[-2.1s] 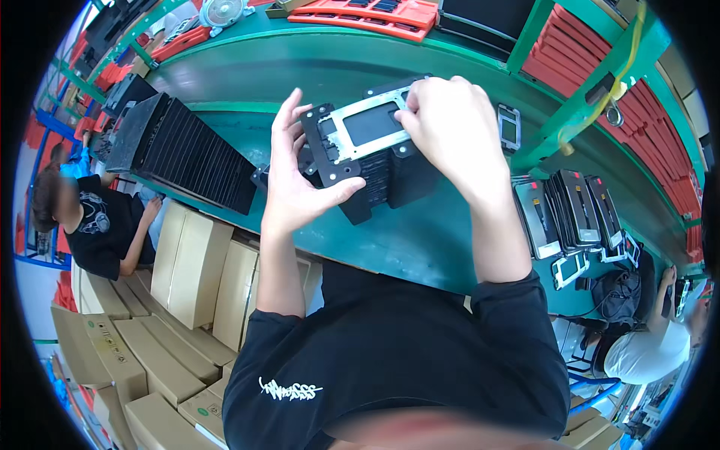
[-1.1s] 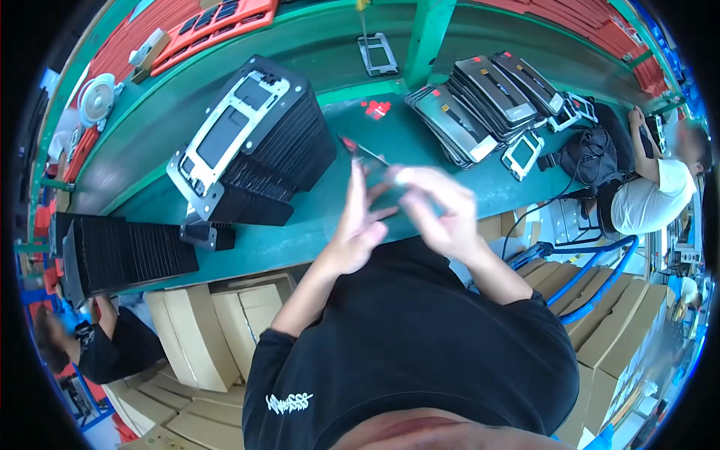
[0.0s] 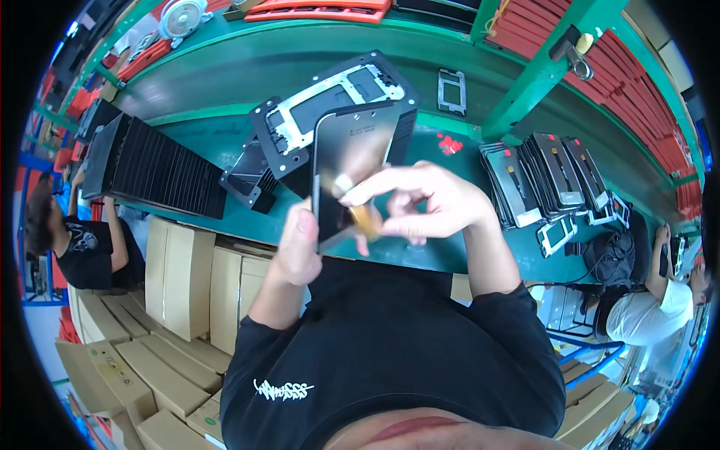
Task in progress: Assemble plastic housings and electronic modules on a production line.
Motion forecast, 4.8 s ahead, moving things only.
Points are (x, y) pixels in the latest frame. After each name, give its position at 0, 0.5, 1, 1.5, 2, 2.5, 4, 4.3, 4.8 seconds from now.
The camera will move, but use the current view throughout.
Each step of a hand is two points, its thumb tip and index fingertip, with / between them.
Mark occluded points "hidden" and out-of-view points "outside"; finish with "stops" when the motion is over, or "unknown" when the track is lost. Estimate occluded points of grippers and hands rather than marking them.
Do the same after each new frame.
phone screen panel: (351, 169) (331, 89) (344, 97) (334, 106) (339, 108) (327, 111) (253, 153) (253, 153) hidden
black plastic fixture tray: (334, 111) (334, 111) (334, 111) (334, 111) (338, 118) (333, 118) (235, 180) stops
silver phone mid-frame: (451, 92) (451, 92) (451, 92) (451, 92) (451, 92) (451, 92) (402, 75) (379, 33) (337, 112)
thin metal pick on yellow elastic cord: (509, 91) (509, 91) (509, 91) (509, 91) (525, 76) (333, 124) hidden (473, 98) (473, 98)
left hand: (296, 214)/(363, 180) (325, 120)/(295, 52) (346, 122)/(319, 46) (324, 122)/(298, 51) (287, 149)/(286, 99) (307, 181)/(298, 107) (273, 199)/(229, 132) (315, 186)/(248, 95) (323, 181)/(289, 108)
right hand: (389, 215)/(362, 184) (422, 56)/(409, 39) (400, 80)/(385, 57) (393, 84)/(384, 57) (518, 61)/(522, 48) (355, 178)/(347, 175) (409, 76)/(414, 73) (395, 28)/(409, 34) (349, 103)/(367, 103)

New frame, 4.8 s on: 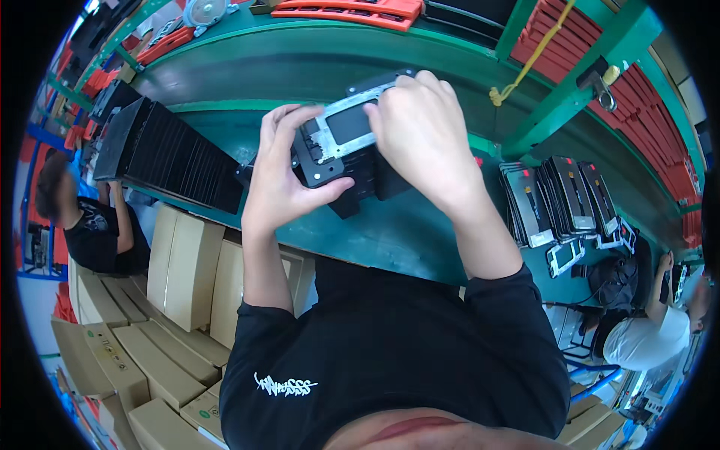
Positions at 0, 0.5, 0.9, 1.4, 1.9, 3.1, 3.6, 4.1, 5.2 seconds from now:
silver phone mid-frame: (362, 118) (404, 123) (404, 123) (404, 123) (404, 123) (404, 123) hidden hidden hidden
phone screen panel: (529, 206) (529, 206) (526, 193) (454, 220) (407, 211) (379, 101) (369, 114) (371, 118) (352, 121)
thin metal pick on yellow elastic cord: (495, 118) (495, 118) (495, 118) (495, 118) (495, 118) (495, 118) (495, 118) (495, 118) (362, 164)
left hand: (344, 186)/(314, 110) (282, 167)/(232, 112) (391, 253)/(399, 238) (452, 249)/(448, 202) (379, 222)/(416, 209) (372, 123)/(351, 62) (362, 139)/(338, 68) (307, 154)/(304, 114) (336, 185)/(325, 114)
right hand: (375, 110)/(393, 112) (261, 294)/(241, 277) (521, 216)/(530, 201) (471, 216)/(474, 203) (451, 152)/(460, 152) (433, 81)/(418, 64) (416, 101)/(412, 73) (427, 102)/(426, 74) (363, 170)/(388, 191)

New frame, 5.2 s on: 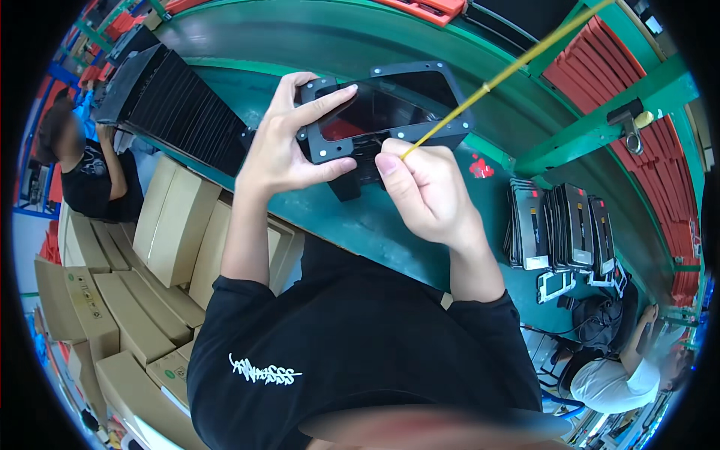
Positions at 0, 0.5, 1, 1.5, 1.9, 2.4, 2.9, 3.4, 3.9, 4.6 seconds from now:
phone screen panel: (380, 107) (379, 80) (277, 125) (280, 125) stops
black plastic fixture tray: (382, 114) (364, 94) (280, 130) stops
silver phone mid-frame: (555, 285) (555, 285) (555, 285) (555, 285) (555, 285) (555, 285) (543, 284) (422, 180) (384, 109) (385, 113)
phone screen panel: (531, 225) (531, 225) (531, 225) (531, 225) (526, 214) (434, 217) (390, 227) (215, 141) (217, 121) (241, 139)
thin metal pick on yellow elastic cord: (382, 154) (382, 137) (501, 115) (547, 118) (553, 113) stops
left hand: (349, 168)/(354, 93) (342, 126)/(346, 79) (277, 157)/(263, 122) (277, 150)/(263, 107) (256, 249)/(312, 220) (436, 245)/(450, 216) (394, 264)/(415, 211) (278, 158)/(246, 106) (257, 158)/(245, 96) (218, 158)/(267, 114)
right hand: (382, 161)/(402, 188) (461, 152)/(446, 179) (546, 128)/(527, 160) (549, 109)/(523, 91) (516, 233)/(527, 223) (519, 260)/(518, 254) (555, 287)/(559, 291) (470, 180)/(486, 174) (415, 103)/(432, 101) (412, 112)/(434, 108)

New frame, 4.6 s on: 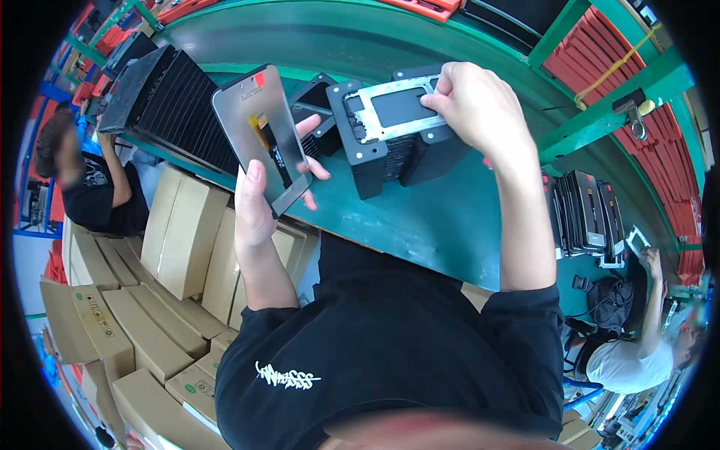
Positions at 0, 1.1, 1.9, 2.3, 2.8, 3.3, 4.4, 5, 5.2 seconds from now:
silver phone mid-frame: (403, 107) (417, 100) (417, 100) (417, 100) (417, 100) (417, 100) hidden hidden hidden
phone screen panel: (262, 137) (286, 173) (319, 210) (352, 181) (389, 76) (432, 84) (406, 101) stops
thin metal pick on yellow elastic cord: (571, 117) (571, 117) (571, 117) (571, 117) (571, 117) (571, 117) (582, 104) (415, 162) (410, 151)
left hand: (243, 156)/(286, 111) (253, 200)/(312, 140) (291, 246)/(342, 184) (289, 202)/(366, 159) (359, 129)/(349, 60) (426, 111)/(423, 44) (349, 121)/(360, 80) (372, 156)/(375, 87) (374, 153)/(374, 85)
right hand: (430, 104)/(451, 100) (485, 138)/(495, 108) (485, 153)/(487, 156) (483, 179)/(492, 151) (495, 148)/(473, 131) (487, 86)/(475, 70) (577, 100)/(577, 97) (442, 215)/(446, 207) (422, 199)/(435, 193)

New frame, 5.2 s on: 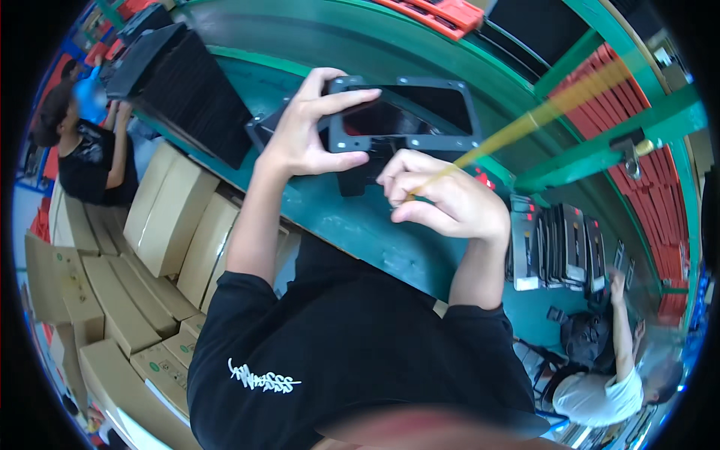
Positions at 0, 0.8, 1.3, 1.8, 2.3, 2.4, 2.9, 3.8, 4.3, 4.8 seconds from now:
phone screen panel: (403, 112) (297, 117) stops
black plastic fixture tray: (403, 118) (294, 124) stops
thin metal pick on yellow elastic cord: (395, 163) (465, 153) (502, 138) (486, 146) (509, 133) stops
left hand: (363, 162)/(374, 94) (281, 154)/(263, 112) (287, 234)/(267, 242) (182, 235)/(172, 231) (298, 269)/(320, 253) (335, 273)/(357, 261) (402, 253)/(415, 247) (388, 227)/(393, 227) (382, 220)/(388, 222) (384, 223)/(389, 225)
right hand: (401, 213)/(416, 209) (526, 147)/(498, 160) (546, 130)/(519, 140) (519, 144)/(487, 136) (551, 237)/(569, 225) (557, 258)/(573, 248) (575, 280)/(585, 273) (515, 318)/(511, 325) (533, 384)/(528, 382) (516, 374)/(511, 375)

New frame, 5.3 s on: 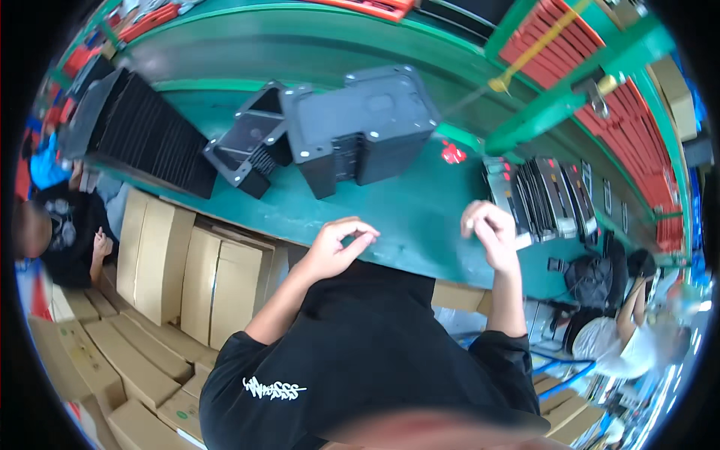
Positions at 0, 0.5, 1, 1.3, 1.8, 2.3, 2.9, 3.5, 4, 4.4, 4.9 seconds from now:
tall stack of black trays: (141, 133) (141, 133) (145, 134) (146, 130) (159, 105) (181, 81) (183, 78) (163, 104) (154, 124) stops
left hand: (368, 235)/(374, 234) (259, 233)/(262, 226) (192, 158)/(127, 166) (217, 174)/(151, 176) (223, 159)/(158, 145) (237, 131)/(170, 126) (233, 130)/(201, 119) (214, 161)/(198, 148) (217, 173)/(190, 169) (144, 101)/(94, 90) (145, 93)/(113, 67)
right hand: (485, 219)/(480, 229) (438, 109)/(426, 100) (428, 114)/(411, 110) (417, 126)/(409, 115) (407, 129)/(405, 115) (411, 123)/(406, 112) (417, 119)/(406, 112) (424, 119)/(408, 114) (426, 117)/(408, 111) (429, 116)/(410, 110) (434, 110)/(414, 104)

